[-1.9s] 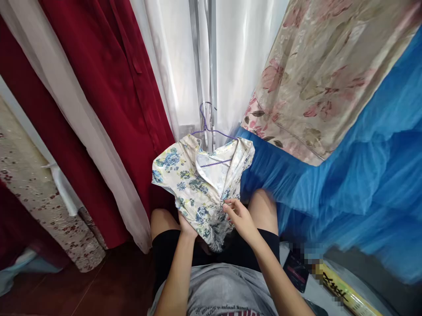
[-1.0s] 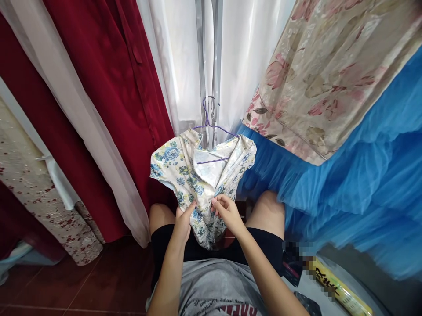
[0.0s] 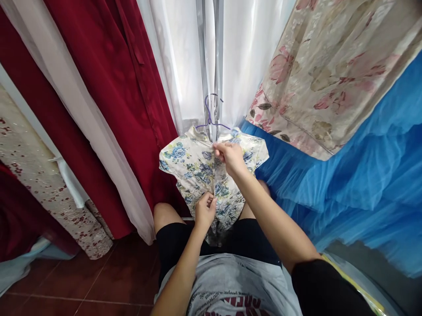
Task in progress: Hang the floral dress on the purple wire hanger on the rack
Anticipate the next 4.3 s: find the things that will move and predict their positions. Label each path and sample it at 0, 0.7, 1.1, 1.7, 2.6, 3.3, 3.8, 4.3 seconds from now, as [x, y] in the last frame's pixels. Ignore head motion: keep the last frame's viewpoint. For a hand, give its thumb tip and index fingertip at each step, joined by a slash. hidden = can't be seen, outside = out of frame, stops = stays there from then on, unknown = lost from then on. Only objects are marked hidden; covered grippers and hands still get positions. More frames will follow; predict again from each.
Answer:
white dress with blue flowers: [212, 180] [212, 178] [206, 170] [216, 198] [234, 177] [210, 174] [209, 178] [208, 184]
purple wire hanger: [212, 132] [212, 132] [212, 132] [212, 132] [212, 132] [212, 132] [209, 130] [172, 137]
left hand: [217, 198]/[214, 203] [212, 138]/[215, 140] [146, 138]/[148, 138] [208, 161]/[209, 162] [210, 184]/[202, 192] [165, 139]/[168, 138] [169, 127]/[172, 132] [170, 134]/[165, 148]
right hand: [213, 143]/[217, 151] [213, 141]/[217, 147] [214, 166]/[219, 170] [226, 202]/[226, 196] unknown

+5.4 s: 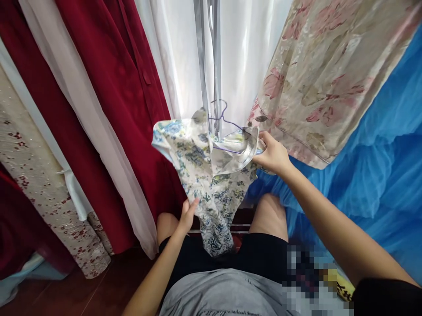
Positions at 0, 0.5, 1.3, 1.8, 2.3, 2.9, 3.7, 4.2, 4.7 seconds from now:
white dress with blue flowers: [210, 176] [224, 193] [224, 194] [222, 185] [226, 190] [222, 180] [255, 208] [239, 219] [213, 193]
purple wire hanger: [224, 132] [225, 144] stops
left hand: [197, 197]/[202, 193] [216, 227]/[217, 220] [206, 224]/[203, 218] [231, 219]/[232, 221] [219, 171]/[220, 160] [171, 142]/[174, 148] [255, 186]/[258, 190] [220, 227]/[215, 233] [180, 166]/[183, 167]
right hand: [247, 155]/[254, 140] [258, 185]/[254, 173] [233, 216]/[240, 224] [233, 169]/[240, 178] [225, 150]/[233, 159] [231, 172]/[235, 178] [243, 214]/[242, 205] [250, 195]/[247, 195] [234, 163]/[233, 157]

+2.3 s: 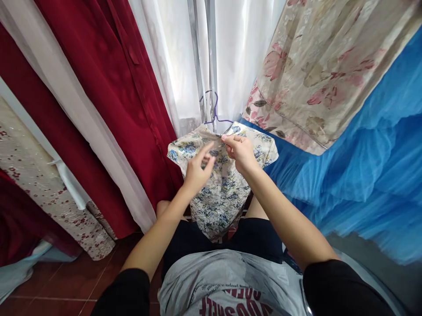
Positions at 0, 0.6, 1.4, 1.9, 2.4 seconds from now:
white dress with blue flowers: [221, 177] [218, 168] [250, 194] [233, 206] [209, 181]
left hand: [213, 159]/[215, 147] [164, 129]/[167, 135] [250, 173]/[253, 177] [215, 213]/[211, 218] [175, 155]/[178, 156]
right hand: [220, 136]/[227, 146] [227, 159]/[231, 165] [238, 201]/[237, 192] [245, 182]/[242, 182] [230, 151]/[230, 144]

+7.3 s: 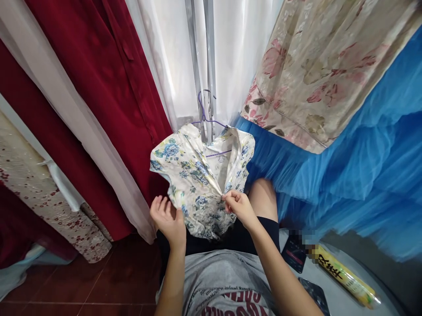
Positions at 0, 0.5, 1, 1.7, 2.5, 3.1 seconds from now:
white dress with blue flowers: [203, 183] [209, 177] [209, 174] [201, 169] [219, 214] [248, 191]
left hand: [184, 205]/[166, 196] [216, 202]/[217, 205] [208, 179]/[207, 172] [142, 128]/[145, 131] [228, 172]/[230, 174] [227, 203]/[223, 208]
right hand: [222, 195]/[227, 202] [213, 178]/[218, 186] [206, 134]/[209, 140] [205, 162]/[210, 167] [218, 195]/[221, 196] [259, 152]/[264, 151]

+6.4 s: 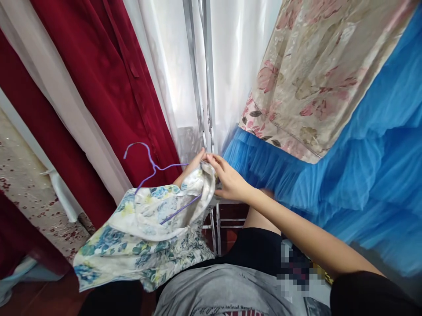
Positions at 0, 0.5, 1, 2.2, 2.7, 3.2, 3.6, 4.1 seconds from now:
white dress with blue flowers: [155, 237] [170, 240] [212, 181] [211, 189] [209, 189] [221, 184] [220, 181] [219, 185]
purple wire hanger: [164, 186] [186, 189] [226, 131] [217, 141] stops
right hand: [212, 189]/[209, 155] [211, 199]/[207, 168] [238, 152]/[241, 145] [218, 196]/[222, 202] [224, 200]/[227, 210] [223, 199]/[226, 208] [217, 146]/[220, 155] [216, 146]/[218, 152]

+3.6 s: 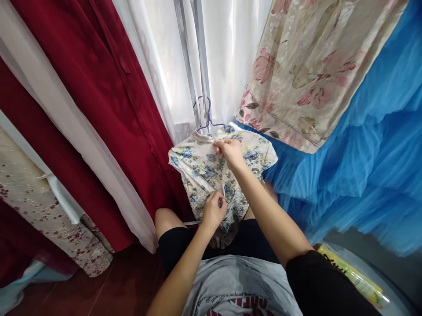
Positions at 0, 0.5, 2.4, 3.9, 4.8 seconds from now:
white dress with blue flowers: [219, 176] [218, 179] [240, 218] [198, 189] [224, 181]
purple wire hanger: [212, 128] [212, 128] [212, 128] [215, 141] [219, 127]
left hand: [223, 202]/[225, 202] [209, 146]/[212, 139] unknown
right hand: [215, 141]/[218, 149] [213, 140]/[216, 146] [259, 175]/[258, 200] [219, 161]/[219, 163] [245, 140]/[249, 120]

